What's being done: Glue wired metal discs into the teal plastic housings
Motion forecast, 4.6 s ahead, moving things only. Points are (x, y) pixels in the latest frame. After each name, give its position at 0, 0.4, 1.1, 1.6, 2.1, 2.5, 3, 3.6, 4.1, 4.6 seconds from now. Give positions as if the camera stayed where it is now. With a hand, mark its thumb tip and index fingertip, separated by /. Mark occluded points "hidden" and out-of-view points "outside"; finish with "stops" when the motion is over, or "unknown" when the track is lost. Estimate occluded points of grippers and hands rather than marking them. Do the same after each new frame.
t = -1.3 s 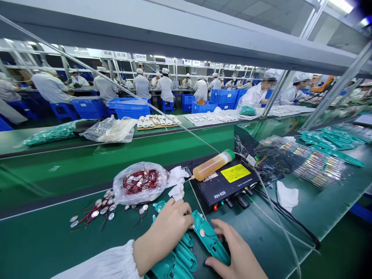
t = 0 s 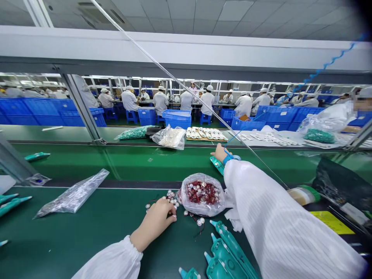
teal plastic housing: (218, 164) (306, 169) stops
teal plastic housing: (234, 248) (234, 248) (234, 248) (240, 251) (242, 254) (243, 254) (243, 253) (244, 252) (245, 252) (249, 248)
wired metal disc: hidden hidden (247, 265) (236, 241) (237, 248) (239, 252) (241, 253) (240, 252) (239, 252) hidden
left hand: (173, 217)/(174, 217) (173, 211)/(175, 216) (248, 266)/outside (222, 225)/(226, 235) (229, 242)/(230, 250) (229, 241)/(230, 251) (231, 241)/(232, 251) (230, 241)/(233, 250) (231, 242)/(231, 252) (224, 231)/(229, 238)
right hand: (212, 154)/(215, 151) (219, 188)/(221, 186) (243, 271)/(241, 276) (250, 249)/(247, 254) (255, 255)/(250, 260) (256, 257)/(249, 260) (254, 258)/(250, 262) (261, 267)/(241, 261) (258, 264)/(242, 260) (258, 265)/(247, 239)

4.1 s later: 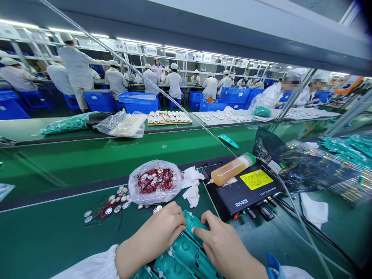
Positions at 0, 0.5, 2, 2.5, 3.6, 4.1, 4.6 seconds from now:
teal plastic housing: (195, 231) (200, 225) hidden (192, 150) stops
left hand: (184, 225)/(185, 234) (174, 220)/(180, 225) (118, 215)/(126, 220) (141, 209)/(136, 214) (171, 240)/(181, 232) stops
right hand: (208, 235)/(196, 236) (207, 237)/(199, 216) unknown

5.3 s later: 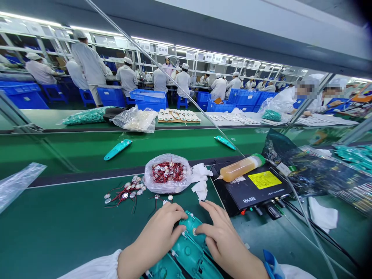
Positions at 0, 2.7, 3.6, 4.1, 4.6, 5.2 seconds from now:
teal plastic housing: (198, 235) (238, 149) stops
wired metal disc: hidden (178, 221) (189, 260) (187, 255) (186, 255) (185, 258)
right hand: (211, 236)/(196, 237) (190, 220)/(186, 226) (203, 252)/(200, 266) (199, 249)/(198, 261) (198, 252)/(197, 262) (206, 267)/(188, 263)

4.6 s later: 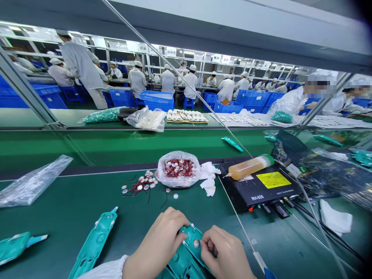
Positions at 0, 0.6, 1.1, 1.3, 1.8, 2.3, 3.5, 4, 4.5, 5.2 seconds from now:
teal plastic housing: (197, 246) (197, 246) (198, 247) (200, 249) (208, 222) (195, 142) (246, 152) stops
teal plastic housing: (184, 265) (184, 265) (184, 265) (184, 265) (184, 265) (184, 265) (184, 265) (175, 261) stops
wired metal disc: hidden hidden hidden hidden hidden hidden (181, 215) (179, 255) (182, 258) (181, 258)
left hand: (183, 237)/(191, 231) (183, 235)/(190, 229) (183, 234)/(191, 230) (184, 233)/(191, 229) (160, 204)/(165, 204) (178, 199)/(175, 197) (180, 216)/(181, 221) (158, 242)/(172, 240) (164, 241)/(174, 241) (165, 238)/(175, 241)
right hand: (207, 241)/(206, 250) (215, 254)/(198, 249) (216, 253)/(197, 249) (211, 255)/(196, 246) (219, 234)/(209, 210) (190, 143)/(195, 140) (182, 214)/(184, 218) (193, 254)/(187, 257) (194, 258)/(188, 262) (194, 258)/(187, 261)

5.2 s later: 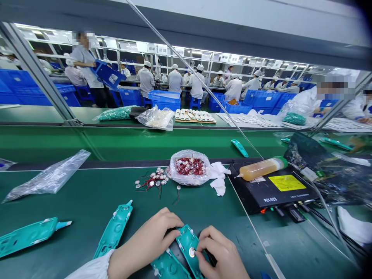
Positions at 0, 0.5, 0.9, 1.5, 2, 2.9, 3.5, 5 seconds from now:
teal plastic housing: (192, 251) (192, 252) (195, 253) (217, 157) (217, 154) (217, 144) stops
teal plastic housing: (170, 266) (170, 266) (170, 266) (170, 266) (170, 266) (175, 272) (183, 269) (186, 269)
left hand: (178, 232)/(187, 235) (177, 233)/(186, 233) (178, 233)/(186, 232) (181, 190)/(178, 186) (180, 190)/(179, 189) outside/(175, 246) (172, 272)/(180, 272) (174, 269)/(180, 277)
right hand: (204, 253)/(198, 255) (204, 253)/(197, 257) (200, 264)/(193, 252) (215, 164)/(219, 155) (193, 142)/(194, 141) (193, 268)/(192, 274) (200, 270)/(195, 276) (203, 273)/outside

